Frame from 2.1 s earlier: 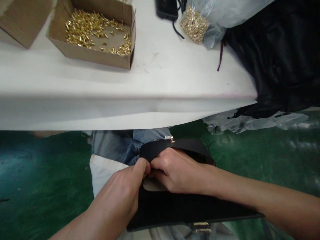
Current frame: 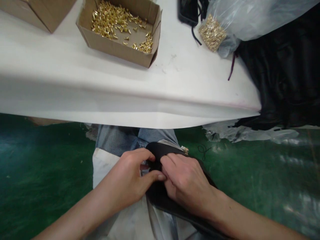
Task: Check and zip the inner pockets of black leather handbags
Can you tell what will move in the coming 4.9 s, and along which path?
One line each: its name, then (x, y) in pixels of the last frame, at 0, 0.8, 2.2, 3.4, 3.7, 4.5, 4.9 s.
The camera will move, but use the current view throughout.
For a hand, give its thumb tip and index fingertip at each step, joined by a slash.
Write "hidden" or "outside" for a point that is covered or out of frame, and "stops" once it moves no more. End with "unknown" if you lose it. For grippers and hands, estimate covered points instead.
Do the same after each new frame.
black leather handbag with gold clasp: (178, 185) (180, 183) (181, 186) (180, 185) (182, 184) (190, 192) (183, 181)
left hand: (161, 173)/(160, 166) (157, 162)/(167, 153) (143, 171)/(150, 160) (145, 169)/(151, 172) (142, 169)/(155, 153) (205, 235)/(178, 165) outside
right hand: (168, 168)/(164, 175) (163, 170)/(163, 167) (159, 180)/(159, 181) (158, 177)/(156, 181) (160, 175)/(159, 177) (171, 148)/(168, 154) (171, 142)/(173, 145)

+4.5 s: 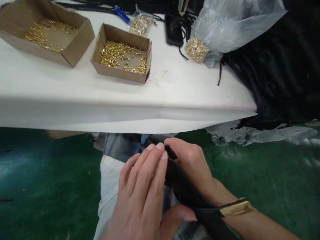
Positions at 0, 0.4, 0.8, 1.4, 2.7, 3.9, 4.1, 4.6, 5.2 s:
black leather handbag with gold clasp: (181, 183) (178, 176) (177, 178) (168, 177) (170, 187) (148, 166) (147, 165) (148, 167) (150, 167)
left hand: (192, 215)/(165, 156) (207, 238)/(215, 228) (194, 232)/(201, 221) outside/(191, 217) unknown
right hand: (166, 148)/(165, 154) (165, 143)/(168, 145) (162, 146)/(158, 148) (159, 151)/(154, 153) (190, 134)/(190, 139) (184, 167)/(181, 172) (185, 166)/(180, 170) (187, 165)/(180, 167) (185, 165)/(183, 170)

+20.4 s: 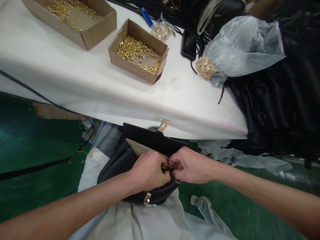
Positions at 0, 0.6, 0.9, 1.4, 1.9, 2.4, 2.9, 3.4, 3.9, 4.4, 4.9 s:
black leather handbag with gold clasp: (141, 167) (149, 167) (155, 157) (188, 191) (171, 201) (160, 193) (153, 188) (152, 186) (153, 184) (152, 183) (153, 180)
left hand: (167, 172)/(165, 176) (168, 160)/(170, 155) (180, 227)/(184, 199) (178, 231)/(188, 231) (153, 217)/(151, 222) (123, 187)/(138, 162) (123, 185)/(132, 166) (123, 186)/(128, 164) (135, 205)/(136, 198) (119, 193)/(131, 179) (129, 195)/(132, 176)
right hand: (179, 176)/(177, 178) (184, 178)/(180, 180) (184, 193)/(179, 192) (176, 216)/(176, 220) (148, 210)/(158, 225) (128, 192)/(135, 205) (137, 182)/(143, 190) (128, 180)/(120, 186) (125, 182)/(121, 181) (122, 175)/(121, 178) (126, 178)/(122, 181)

